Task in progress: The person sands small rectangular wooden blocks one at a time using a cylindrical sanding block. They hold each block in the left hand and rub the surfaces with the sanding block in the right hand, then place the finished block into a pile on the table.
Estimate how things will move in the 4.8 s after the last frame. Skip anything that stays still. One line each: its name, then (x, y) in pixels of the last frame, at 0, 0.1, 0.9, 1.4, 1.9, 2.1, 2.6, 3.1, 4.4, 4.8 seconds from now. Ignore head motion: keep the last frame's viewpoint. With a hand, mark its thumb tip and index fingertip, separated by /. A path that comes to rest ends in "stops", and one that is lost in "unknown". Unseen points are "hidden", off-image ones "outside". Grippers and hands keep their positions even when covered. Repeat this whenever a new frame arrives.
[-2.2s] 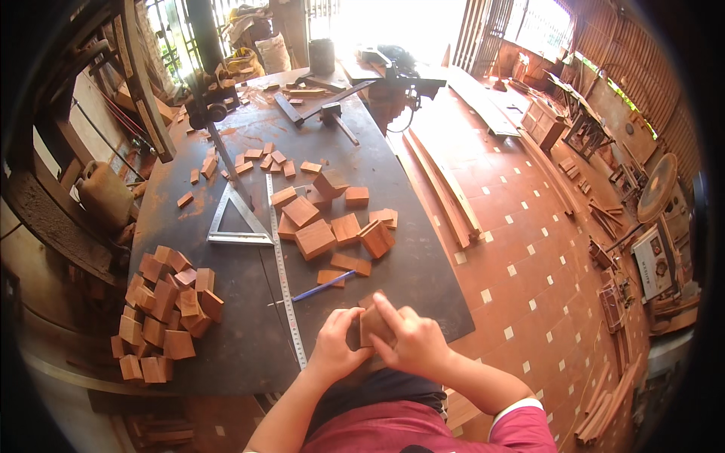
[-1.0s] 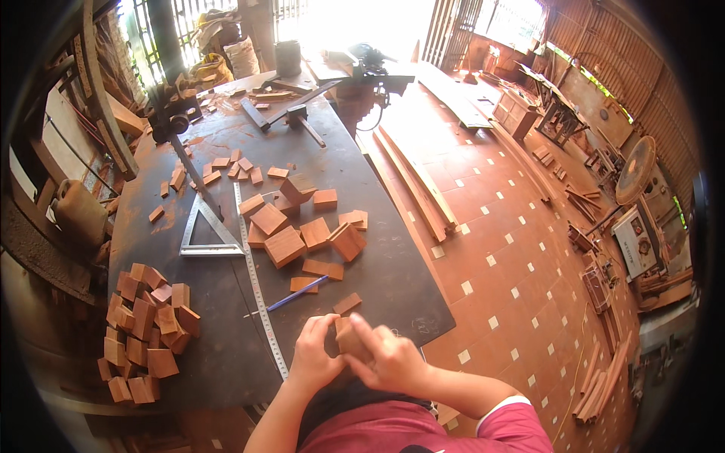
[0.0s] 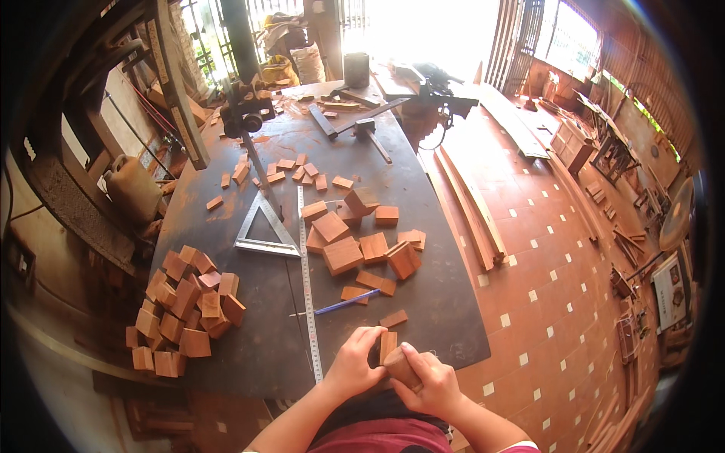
cylindrical sanding block: (402, 366) (404, 337) (398, 369) (399, 359) (408, 335) (407, 363) (440, 347) (443, 358) (415, 361) (414, 353)
left hand: (389, 364)/(385, 329) (388, 363)/(384, 328) (392, 358)/(384, 327) (389, 357)/(384, 324) (392, 361)/(385, 324) (391, 359)/(385, 324) (401, 361)/(385, 323) (372, 366)/(376, 327) (387, 372)/(383, 336) (380, 378)/(375, 332)
right hand: (392, 378)/(406, 337) (392, 356)/(408, 316) (389, 383)/(399, 343) (391, 371)/(403, 329) (397, 349)/(414, 309) (397, 372)/(412, 331) (424, 356)/(445, 318) (424, 372)/(452, 329) (404, 373)/(425, 334) (402, 364)/(425, 327)

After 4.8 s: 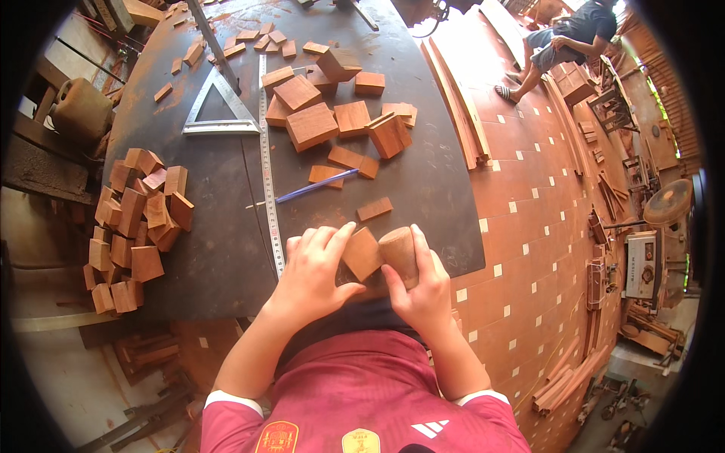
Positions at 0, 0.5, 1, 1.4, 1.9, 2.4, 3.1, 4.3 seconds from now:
small rectangular wooden block: (361, 254) (350, 249) (350, 262) (354, 266) (352, 266) stops
cylindrical sanding block: (400, 256) (416, 274) (395, 273) (381, 287) (383, 259) (381, 271) (389, 256) (379, 266)
left hand: (359, 285)/(352, 227) (356, 277)/(332, 243) (350, 287)/(343, 235) (349, 290)/(356, 244) stops
right hand: (385, 269)/(415, 224) (398, 285)/(431, 242) (380, 286)/(410, 240) (371, 299)/(392, 254) (369, 278)/(399, 231) (367, 289)/(398, 241) (370, 271)/(409, 225) (361, 287)/(401, 243)

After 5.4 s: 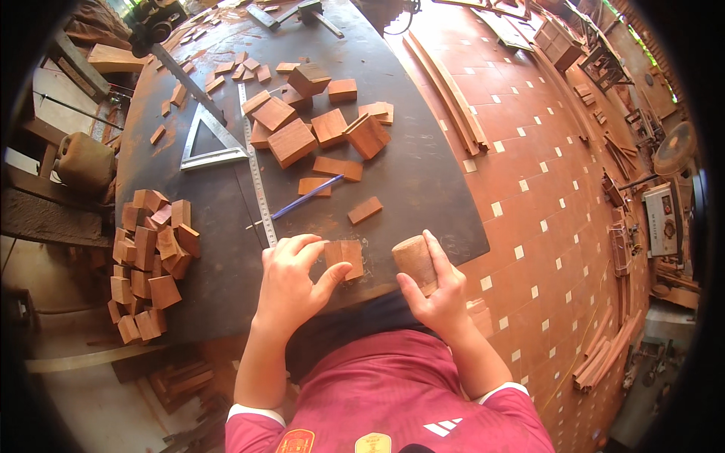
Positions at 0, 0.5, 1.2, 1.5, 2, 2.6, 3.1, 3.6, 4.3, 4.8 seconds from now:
small rectangular wooden block: (344, 258) (358, 259) (359, 259) (365, 261) (361, 263) (353, 259) (361, 269) (368, 268) stops
cylindrical sanding block: (416, 265) (398, 267) (382, 257) (388, 278) (388, 249) (423, 249) (402, 254) (407, 282) stops
left hand: (351, 273)/(324, 242) (364, 284)/(348, 236) (364, 280)/(352, 240) (363, 285)/(355, 242) (354, 282)/(356, 241) (369, 278)/(336, 242) (366, 281)/(354, 249) (362, 278)/(360, 254) stops
right hand: (399, 277)/(427, 229) (384, 287)/(406, 232) (382, 280)/(377, 228) (389, 295)/(375, 248) (388, 279)/(375, 232) (407, 271)/(421, 217) (390, 275)/(404, 216) (392, 296)/(414, 242) (390, 292)/(423, 243) (394, 291)/(425, 243)

